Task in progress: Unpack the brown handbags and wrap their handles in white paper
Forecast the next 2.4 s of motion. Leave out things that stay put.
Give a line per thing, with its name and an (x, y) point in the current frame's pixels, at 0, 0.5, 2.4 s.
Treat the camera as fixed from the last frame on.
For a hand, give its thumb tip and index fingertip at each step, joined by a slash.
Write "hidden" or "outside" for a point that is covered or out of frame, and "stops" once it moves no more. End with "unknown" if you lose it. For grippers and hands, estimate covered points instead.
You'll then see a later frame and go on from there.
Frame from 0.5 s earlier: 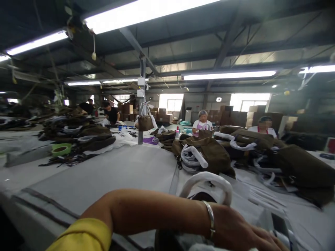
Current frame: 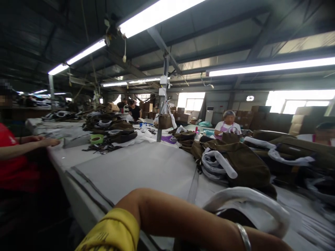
right hand: (277, 222)/(256, 191) outside outside

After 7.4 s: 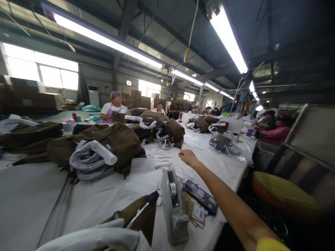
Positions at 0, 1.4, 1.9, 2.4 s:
small white paper strip: hidden (119, 182) (124, 175) (134, 162)
right hand: (175, 155)/(177, 155) (129, 178)/(131, 182) unknown

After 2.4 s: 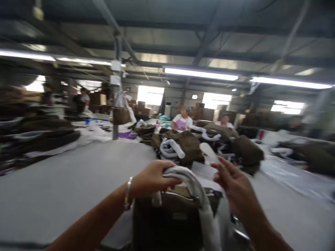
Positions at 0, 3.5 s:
brown handbag with white-wrapped handles: (173, 220) (179, 246)
small white paper strip: (209, 154) (197, 181)
left hand: (184, 183)/(183, 179) (207, 174)/(207, 154)
right hand: (218, 165)/(217, 162) (210, 185)/(201, 182)

